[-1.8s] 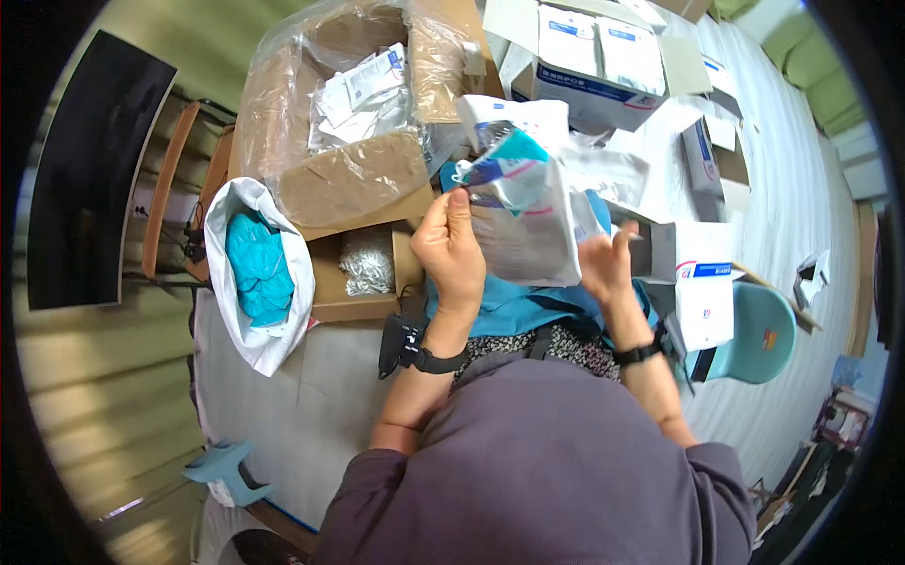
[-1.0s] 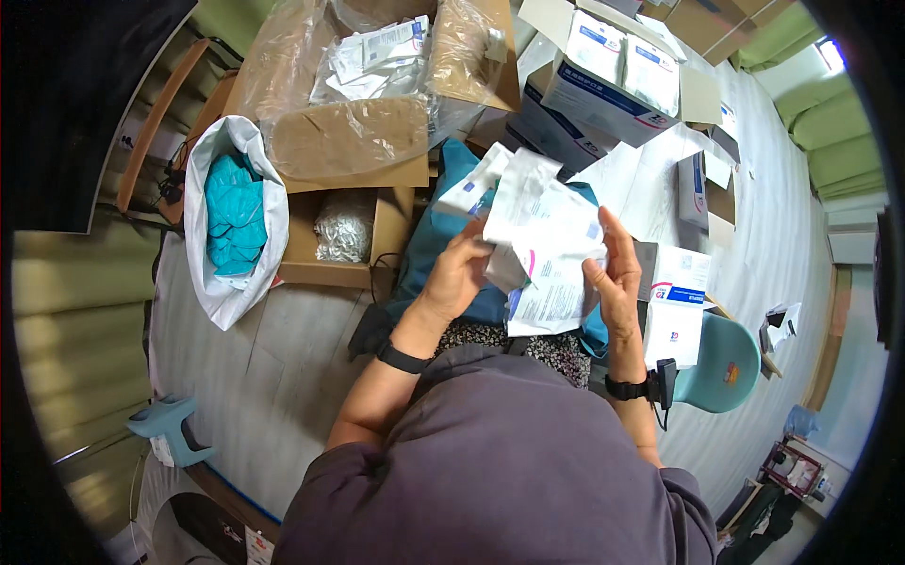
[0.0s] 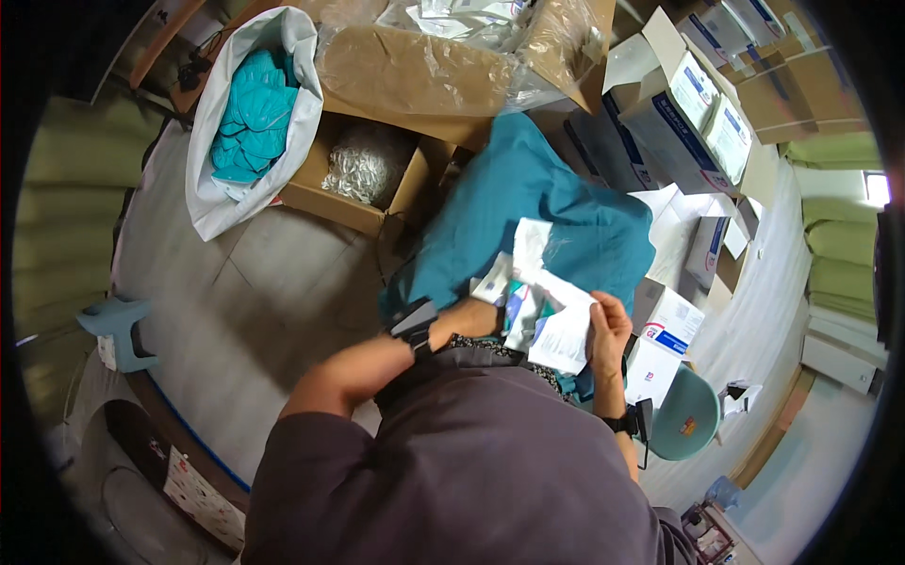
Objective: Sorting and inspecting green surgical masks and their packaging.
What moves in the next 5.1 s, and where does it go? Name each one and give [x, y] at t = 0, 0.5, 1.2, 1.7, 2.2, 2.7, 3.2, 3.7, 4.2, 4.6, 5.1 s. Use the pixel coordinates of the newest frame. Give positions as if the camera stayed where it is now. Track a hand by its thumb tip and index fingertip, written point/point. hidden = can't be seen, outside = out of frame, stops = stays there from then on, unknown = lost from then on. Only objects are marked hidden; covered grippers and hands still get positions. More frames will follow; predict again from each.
bunch of white mask wrappers: [540, 308] [503, 329] [499, 323] [502, 325] [503, 331] [500, 334] [503, 336] [501, 342] [511, 348] [515, 339] [531, 332]
small cardboard box of white clips: hidden hidden hidden hidden hidden hidden hidden hidden [489, 177] [490, 173] [520, 183]
left hand: [509, 317]/[517, 286] [457, 331]/[452, 303] [453, 329]/[455, 301] [455, 331]/[463, 312] [463, 321]/[473, 300] [465, 327]/[474, 312] [465, 335]/[472, 315] [465, 210]/[465, 210] [515, 235]/[499, 233] [519, 220]/[506, 225] [532, 203]/[523, 210]
right hand: [595, 305]/[594, 295] [547, 313]/[543, 305] [542, 304]/[541, 295] [546, 306]/[544, 298] [549, 318]/[548, 309] [545, 321]/[545, 312] [549, 321]/[548, 313] [546, 326]/[545, 324] [552, 330]/[551, 327] [553, 326]/[553, 322] [552, 322]/[552, 319]

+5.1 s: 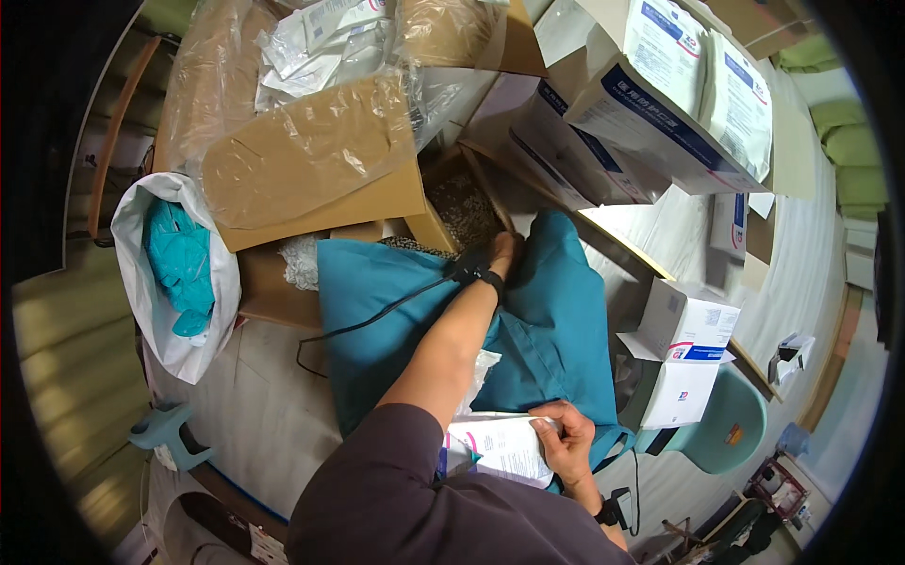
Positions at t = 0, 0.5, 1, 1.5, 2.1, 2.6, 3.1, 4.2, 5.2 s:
bunch of white mask wrappers: [495, 442] [472, 443] [474, 430] [473, 443] [475, 428] [459, 434] [478, 394] [489, 389] [536, 376]
green folded mask: hidden hidden hidden hidden hidden hidden hidden [358, 417] [388, 455]
small cardboard box of white clips: [460, 205] [412, 194] [437, 211] [426, 212] [466, 202] [409, 191] [417, 213] stops
left hand: [483, 221]/[478, 230] [504, 197]/[511, 180] [471, 199]/[467, 195] [418, 153]/[413, 149] [465, 200]/[452, 196] [408, 256]/[400, 249] [369, 295]/[379, 285] [289, 401]/[292, 392] [392, 400]/[387, 393]
right hand: [519, 423]/[519, 417] [523, 421]/[528, 419] [527, 420]/[529, 419] [528, 429]/[530, 428] [534, 418]/[537, 416] [510, 414]/[510, 412] [534, 378]/[534, 373] [541, 372]/[540, 367] [579, 358]/[578, 352]

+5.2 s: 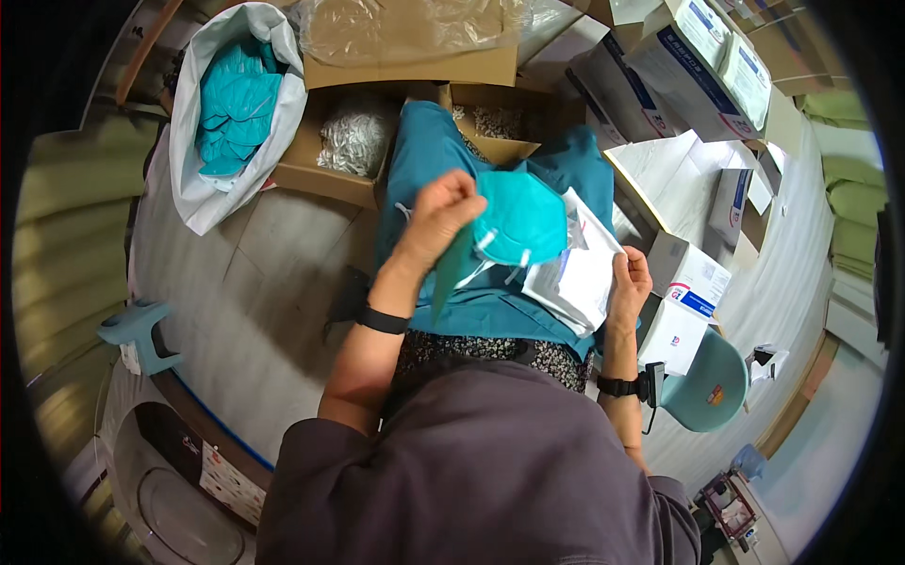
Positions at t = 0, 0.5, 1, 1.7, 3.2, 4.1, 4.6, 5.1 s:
bunch of white mask wrappers: [577, 268] [603, 254] [641, 261] [626, 66] outside hidden hidden hidden
green folded mask: hidden [560, 240] [573, 220] [477, 260] [468, 269] [470, 311] [391, 329] [401, 302]
green folded mask: [520, 218] [333, 223] [517, 300] [457, 265] [451, 281] [452, 320] [381, 336] [392, 310]
green folded mask: [452, 268] [325, 230] [492, 304] [440, 272] [436, 286] [438, 326] [370, 342] [385, 316]
left hand: [484, 206]/[481, 201] [324, 133]/[325, 159] [547, 214]/[543, 208] [496, 208]/[515, 215] [494, 217]/[520, 256] [499, 253]/[520, 286] [391, 279]/[420, 289] [382, 261]/[388, 274]
right hand: [619, 254]/[619, 249] [640, 254]/[633, 245] [627, 254]/[631, 231] [658, 94]/[635, 65] [598, 316]/[590, 323] [603, 315]/[590, 316] [642, 240]/[615, 241] [586, 201]/[591, 206]

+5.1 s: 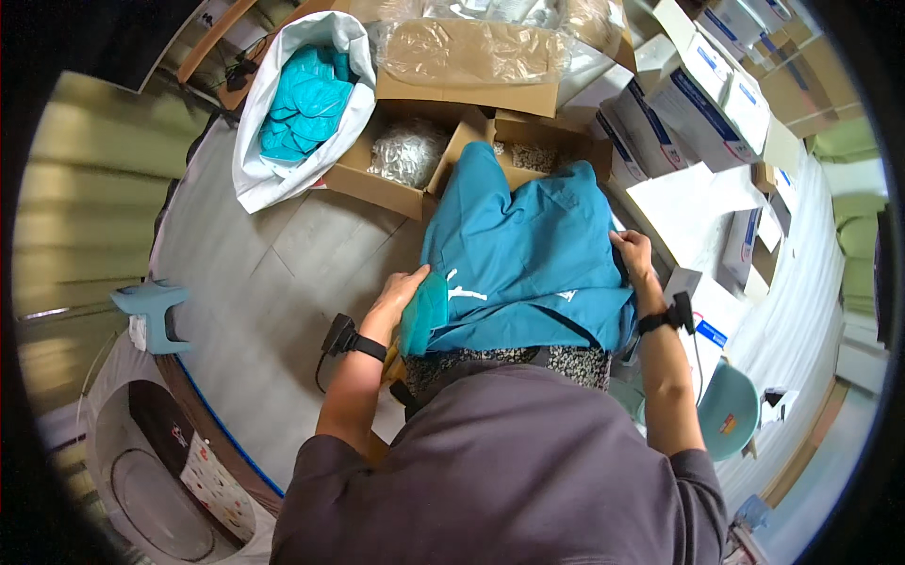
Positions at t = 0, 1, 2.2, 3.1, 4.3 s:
green folded mask: [431, 308] [400, 368] [601, 181] [592, 171] hidden
green folded mask: [423, 312] [393, 375] [491, 278] [532, 295] [532, 295]
green folded mask: [416, 318] [387, 376] [490, 268] [502, 281] [502, 281]
left hand: [419, 266]/[422, 281] [436, 345]/[429, 334] [505, 174]/[512, 193] [571, 218]/[565, 208] [574, 235]/[577, 262]
right hand: [607, 228]/[611, 233] [606, 362]/[613, 349] [619, 209]/[617, 194] [615, 191]/[606, 194] [582, 218]/[595, 242]

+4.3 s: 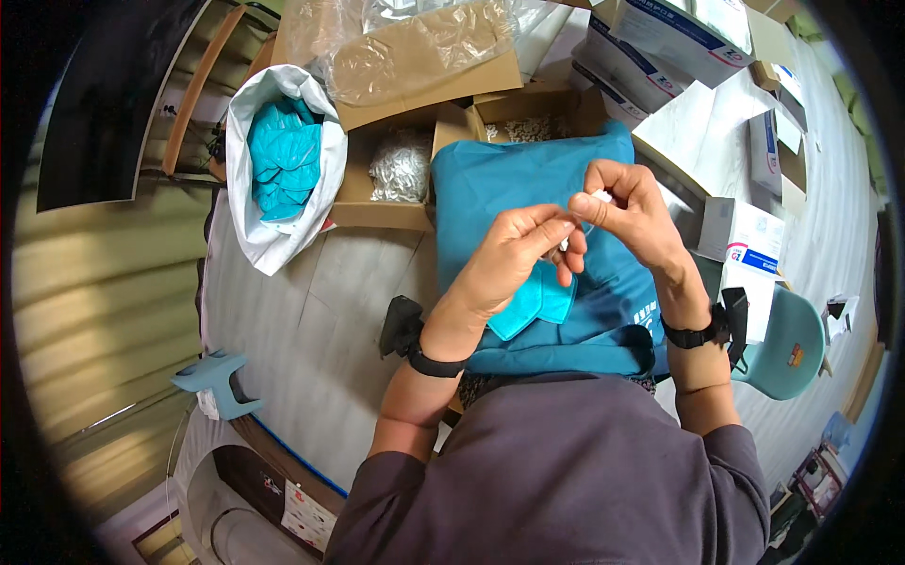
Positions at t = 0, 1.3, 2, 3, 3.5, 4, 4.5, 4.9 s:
green folded mask: hidden [620, 242] [592, 175] [548, 202] stops
green folded mask: [552, 297] [552, 297] [552, 297] [538, 289] [526, 286] [571, 208] [580, 190] [597, 174]
left hand: [568, 218]/[582, 245] [557, 233]/[601, 239] [447, 210]/[472, 220] [509, 297]/[498, 284] [500, 281]/[487, 271] [552, 235]/[550, 242] [584, 229]/[571, 230] [581, 251]/[575, 254]
right hand: [571, 197]/[597, 216] [604, 201]/[644, 220] [639, 223]/[662, 240] [540, 278]/[551, 255] [535, 273]/[531, 253] [600, 159]/[596, 153] [606, 146]/[603, 143] [631, 129]/[628, 123]

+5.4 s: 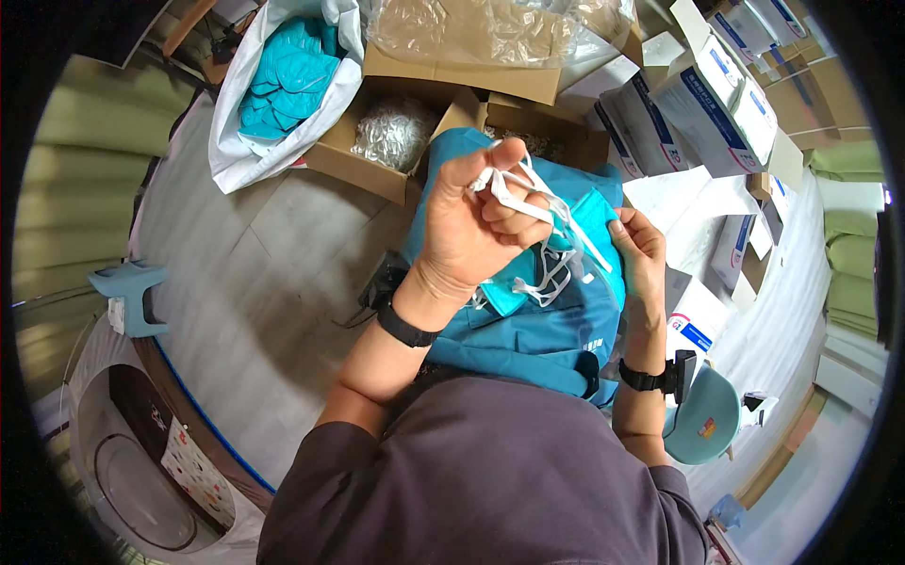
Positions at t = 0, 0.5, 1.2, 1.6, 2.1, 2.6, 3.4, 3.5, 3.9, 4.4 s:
green folded mask: [597, 237] [611, 246] [594, 251] [587, 283] [589, 267] [593, 295] [561, 278] [561, 277] [555, 273] [558, 287]
green folded mask: [509, 285] [509, 285] [509, 285] [509, 285] [509, 285] [509, 285] [509, 285] [507, 260] [493, 207] [541, 215]
left hand: [467, 147]/[504, 155] [495, 158]/[493, 219] [529, 177]/[564, 204] [564, 228]/[571, 259] [554, 308]/[533, 335] [541, 326]/[510, 349] [471, 223]/[476, 238] [480, 230]/[473, 243] [443, 218]/[439, 216] [507, 210]/[506, 199]
right hand: [613, 222]/[605, 216] [625, 227]/[617, 225] [608, 238]/[610, 234] [577, 242]/[565, 222] [616, 278]/[648, 302] [672, 269]/[694, 299] [552, 357]/[567, 351] [543, 360]/[553, 353] [543, 352]/[543, 337] [594, 223]/[594, 251]

